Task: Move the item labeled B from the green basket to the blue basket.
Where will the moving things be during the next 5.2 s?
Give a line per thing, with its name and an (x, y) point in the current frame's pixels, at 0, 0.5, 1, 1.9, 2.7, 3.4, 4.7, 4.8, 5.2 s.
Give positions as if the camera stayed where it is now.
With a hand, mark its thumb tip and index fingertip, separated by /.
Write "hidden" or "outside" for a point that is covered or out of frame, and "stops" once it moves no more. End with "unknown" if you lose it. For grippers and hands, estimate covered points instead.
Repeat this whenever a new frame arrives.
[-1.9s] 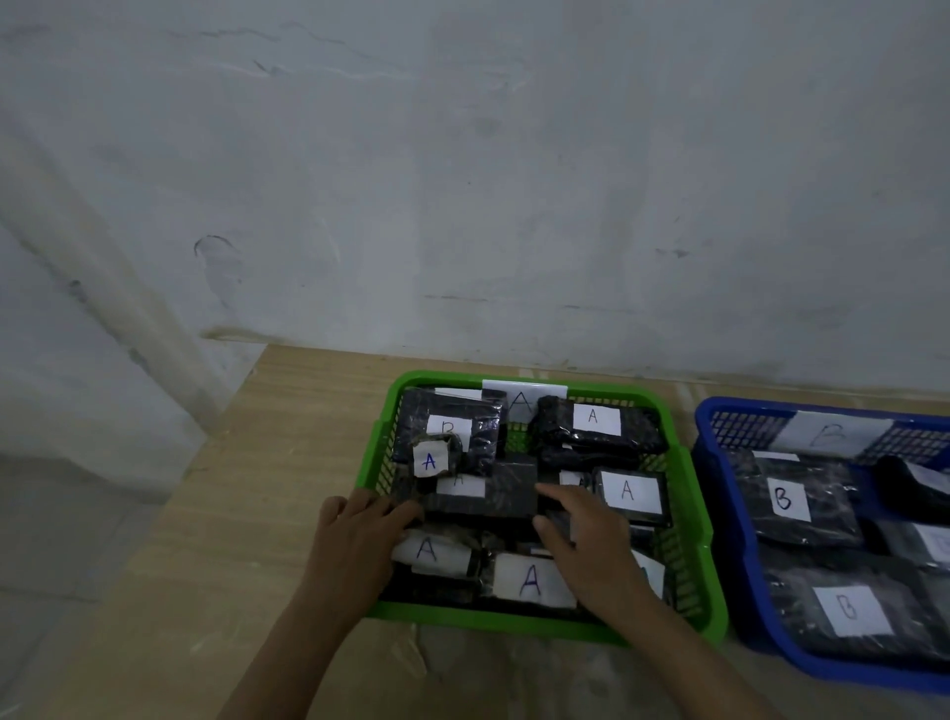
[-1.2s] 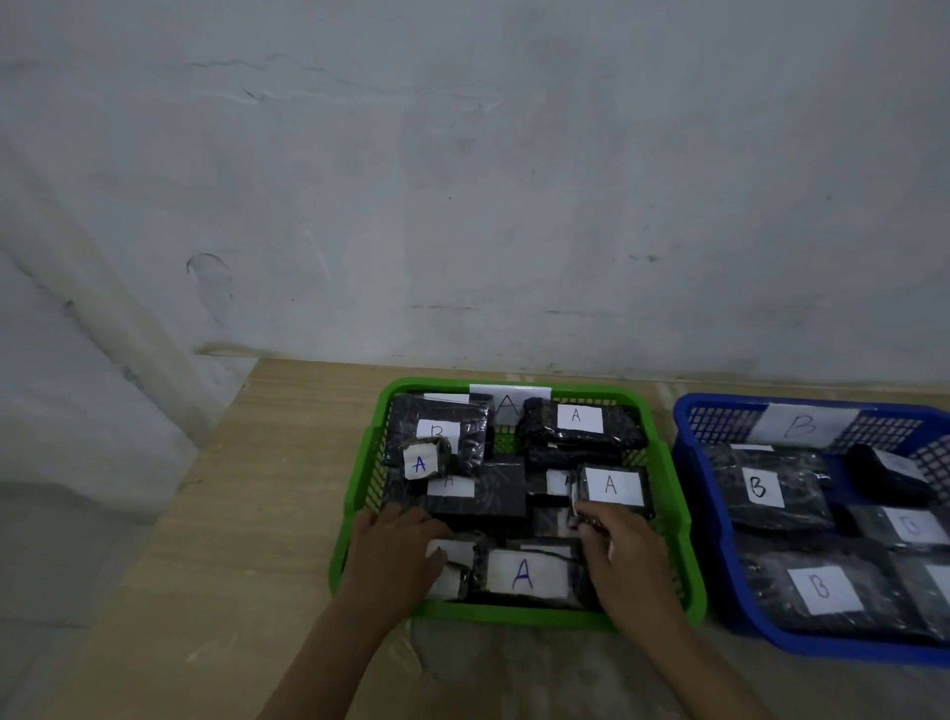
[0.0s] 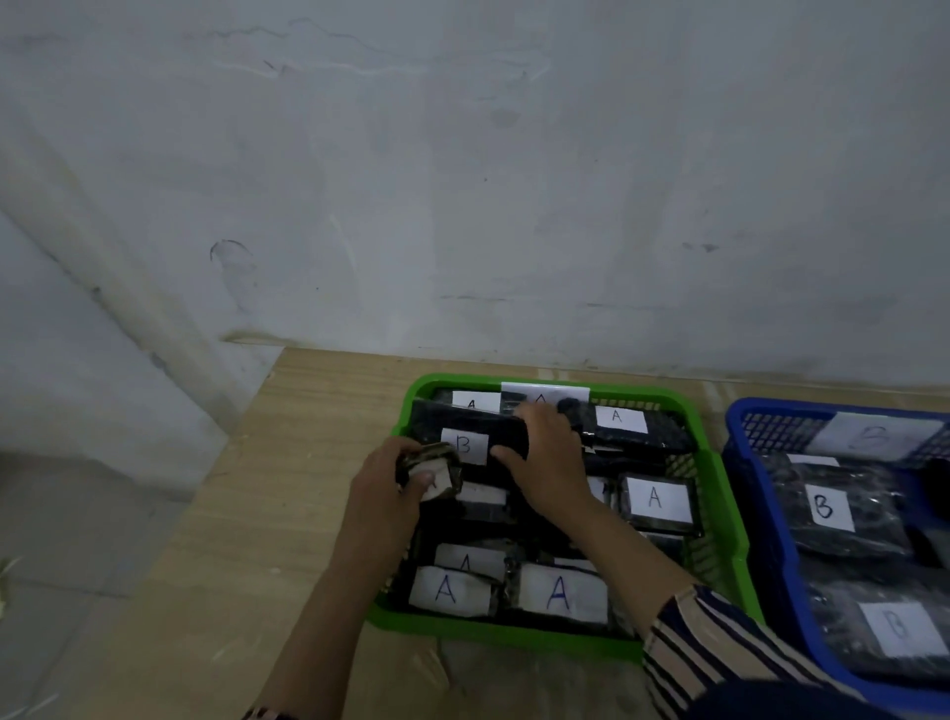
large flat black package labeled B: (468, 442) (591, 461) (639, 523) (699, 533) (792, 528) outside outside stops
small cube package with blue A: (432, 474) (440, 533) (448, 542) (450, 561) (440, 552) stops
left hand: (424, 461)/(419, 441) (435, 522)/(432, 492) (430, 516)/(453, 502) (444, 535)/(445, 528) (734, 481)/(722, 454) outside outside (906, 564)/(875, 531) (604, 571)/(591, 551)
right hand: (491, 440)/(510, 417) (641, 477)/(650, 438) (700, 547)/(703, 502) (780, 558)/(787, 515) (888, 547)/(898, 508) outside outside outside/(949, 509) (734, 570)/(677, 512)

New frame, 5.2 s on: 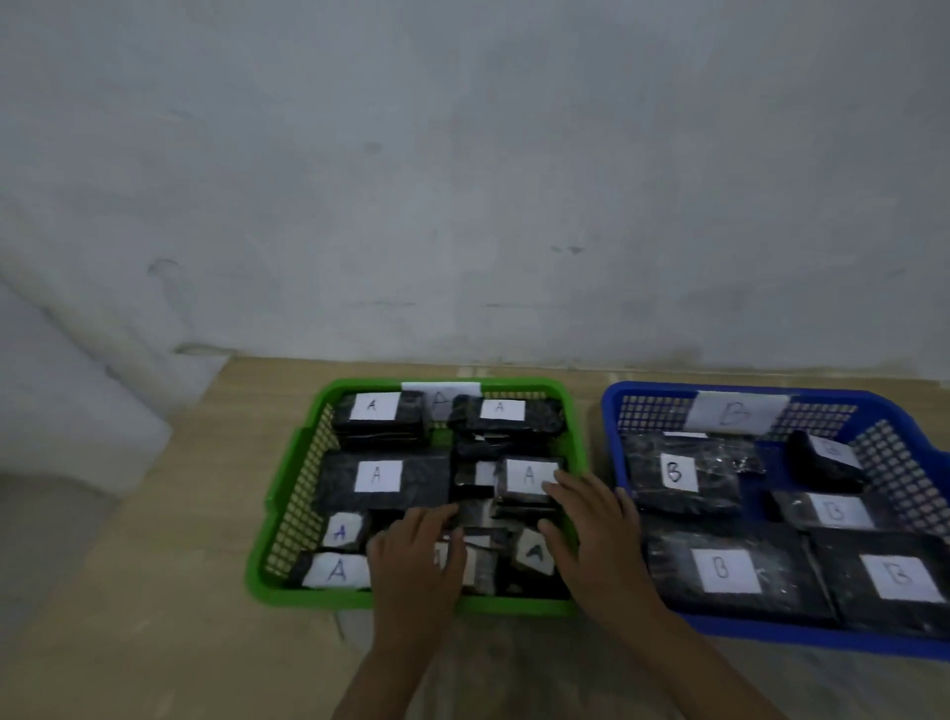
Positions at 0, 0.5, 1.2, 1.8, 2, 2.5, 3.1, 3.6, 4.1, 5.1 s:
oblong package with wide white A label: (472, 567) (472, 567) (472, 567) (446, 563) (440, 533) (392, 464) (371, 462) (436, 539) (437, 535) (434, 530)
small black package labeled B: hidden hidden hidden hidden hidden (449, 544) (486, 474) (525, 485) (525, 493) (621, 541)
left hand: (459, 529)/(460, 516) (367, 519)/(371, 509) (422, 520)/(422, 489) (438, 549)/(434, 534) (427, 519)/(424, 510) (373, 463)/(374, 455) (351, 464)/(350, 453) (430, 515)/(428, 496) (421, 498)/(410, 515) (597, 506)/(603, 452)
right hand: (547, 516)/(537, 479) (502, 506)/(522, 480) (523, 491)/(515, 469) (515, 550)/(514, 517) (544, 551)/(518, 531) (464, 531)/(462, 494) (517, 462)/(505, 449) (559, 474)/(548, 461) (558, 484)/(547, 467) (642, 511)/(638, 493)

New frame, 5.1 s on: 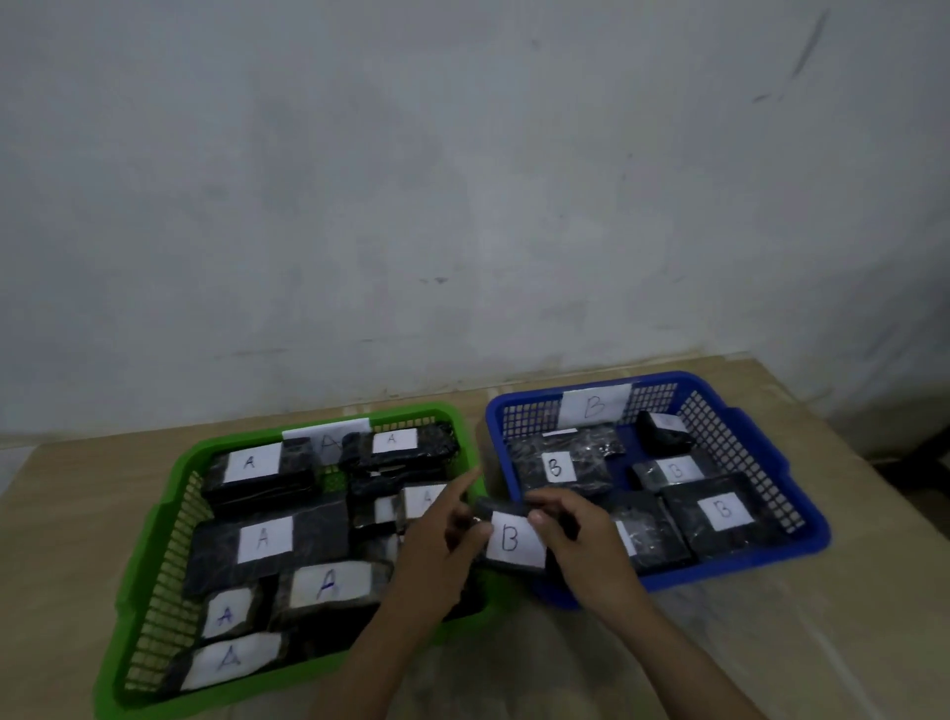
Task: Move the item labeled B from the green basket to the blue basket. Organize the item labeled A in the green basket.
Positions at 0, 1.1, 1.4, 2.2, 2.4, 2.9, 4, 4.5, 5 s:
small black package labeled B: (514, 540) (681, 468) (689, 448) (690, 469) stops
small black box labeled A: (425, 502) (425, 502) (425, 502) (425, 502) (425, 502) (425, 502) (422, 502) (433, 459) (419, 479)
left hand: (489, 515)/(486, 462) (655, 458)/(653, 439) (666, 440)/(659, 423) (676, 458)/(657, 439) (674, 452)/(656, 434) (553, 469)/(553, 457) (340, 587)/(322, 531) (345, 516)/(340, 498) (402, 480)/(385, 444)
right hand: (529, 509)/(522, 493) (773, 461)/(755, 450) (780, 460)/(756, 454) (774, 459)/(753, 457) (771, 460)/(754, 457) (624, 485)/(613, 476) (427, 517)/(419, 456) (417, 487)/(436, 419) (421, 505)/(423, 442)

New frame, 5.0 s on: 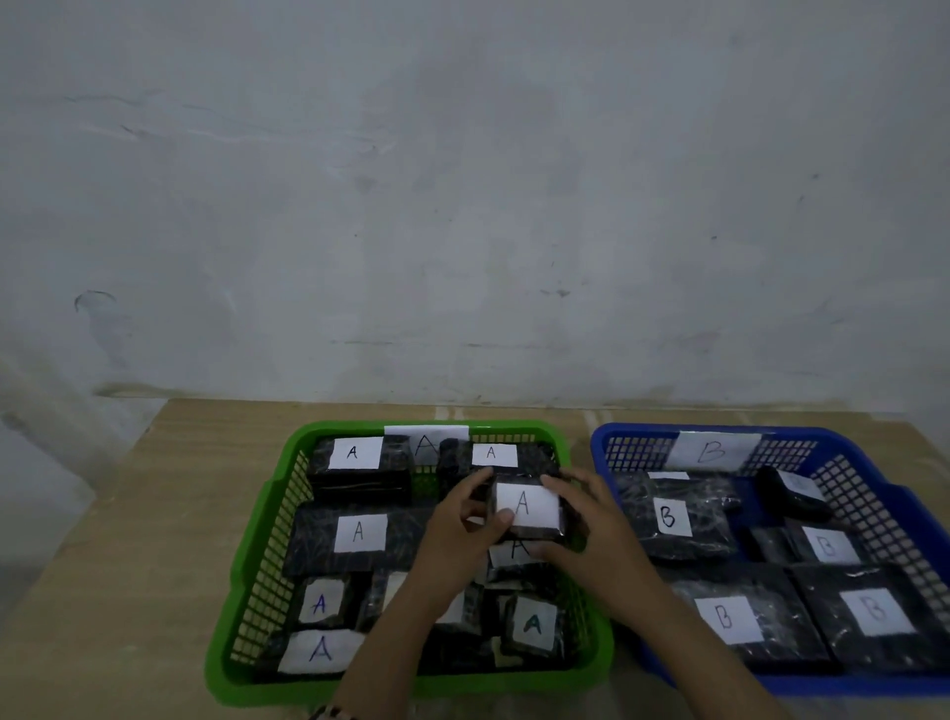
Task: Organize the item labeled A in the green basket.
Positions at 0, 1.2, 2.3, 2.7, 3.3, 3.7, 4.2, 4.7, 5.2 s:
small cube package with blue A: (322, 600) (322, 600) (322, 600) (322, 600) (315, 597) (311, 596) (305, 593) (301, 596) (296, 598)
oblong package with wide white A label: (445, 606) (455, 614) (452, 625) (444, 626) stops
small black box labeled A: (527, 506) (534, 534) (537, 535) (500, 536) (408, 576) (408, 562) (371, 567) (335, 584) (353, 584)
left hand: (511, 504)/(493, 461) (431, 651)/(422, 577) (430, 607)/(453, 577) (342, 520)/(358, 505) (397, 560)/(401, 526) (350, 589)/(352, 566) (289, 632)/(305, 599) (314, 599)/(318, 580) (356, 573)/(361, 561)
right hand: (529, 536)/(537, 467) (552, 533)/(560, 488) (553, 534)/(561, 489) (519, 535)/(527, 489) (433, 568)/(439, 521) (435, 558)/(441, 518) (401, 561)/(410, 523) (369, 565)/(382, 520) (413, 561)/(433, 514)

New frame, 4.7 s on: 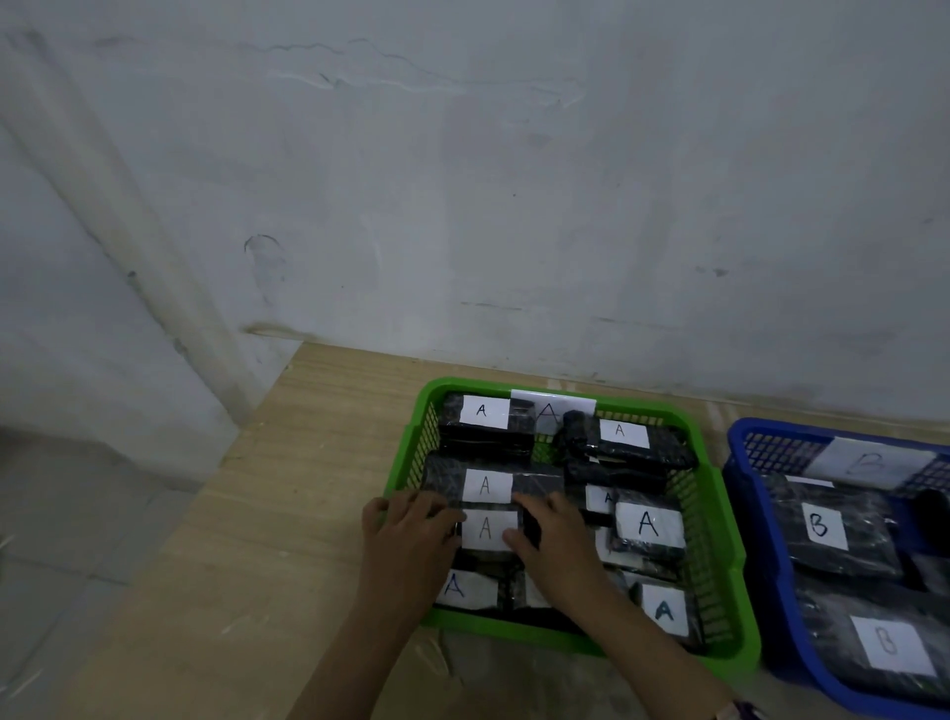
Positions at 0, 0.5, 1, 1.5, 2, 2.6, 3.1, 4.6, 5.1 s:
small black box labeled A: (488, 530) (509, 532) stops
small plastic-wrapped package labeled A: (649, 524) (649, 524) (674, 523) (639, 481) (623, 517) (643, 546) stops
long black wrapped package labeled A: (625, 438) (625, 438) (625, 438) (625, 438) (625, 438) (625, 438) (624, 443) (637, 500) (630, 495)
left hand: (452, 541)/(455, 525) (493, 524)/(495, 514) (646, 514)/(626, 467) (604, 473)/(595, 443) (594, 498)/(595, 473) (614, 469)/(599, 446) (599, 433)/(574, 423) (609, 506)/(589, 463) (580, 463)/(569, 438)
right hand: (503, 519)/(511, 480) (552, 522)/(568, 481) (703, 527)/(697, 497) (717, 525)/(699, 493) (716, 520)/(702, 483) (697, 511)/(687, 474) (700, 511)/(685, 468) (701, 521)/(679, 490) (692, 527)/(669, 495)

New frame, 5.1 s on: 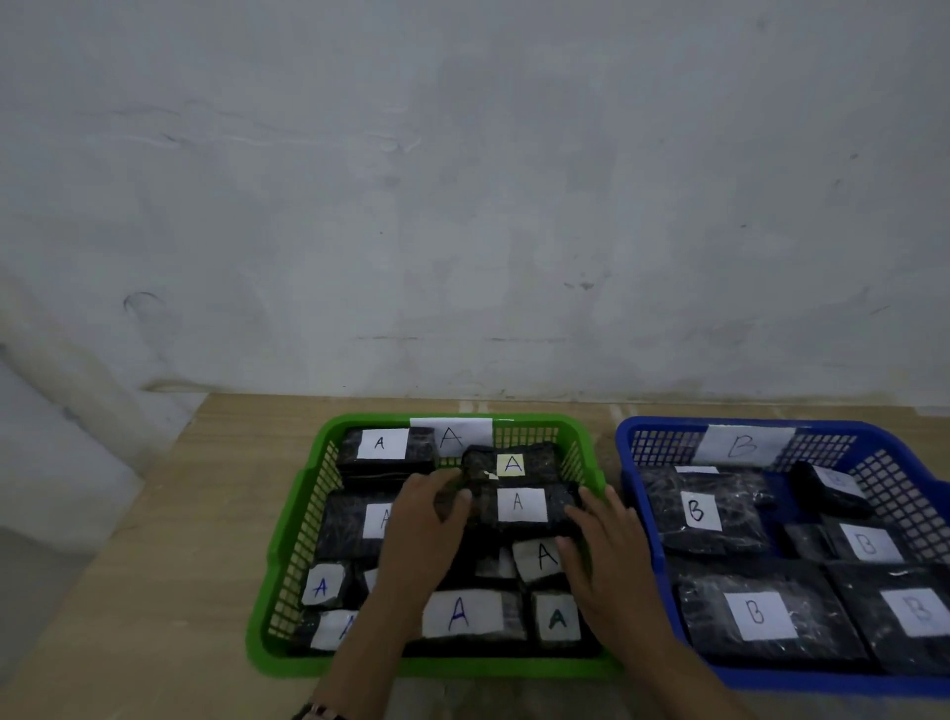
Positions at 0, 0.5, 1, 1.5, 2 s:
small black box labeled A: (371, 580) (392, 584) (395, 551) (389, 568) (390, 580)
left hand: (463, 483)/(455, 460) (378, 572)/(372, 533) (380, 525)/(382, 514) (362, 549)/(375, 525) (361, 564)/(370, 531)
right hand: (559, 532)/(557, 502) (481, 545)/(486, 527) (529, 540)/(538, 515) (536, 554)/(543, 522) (543, 578)/(553, 530)

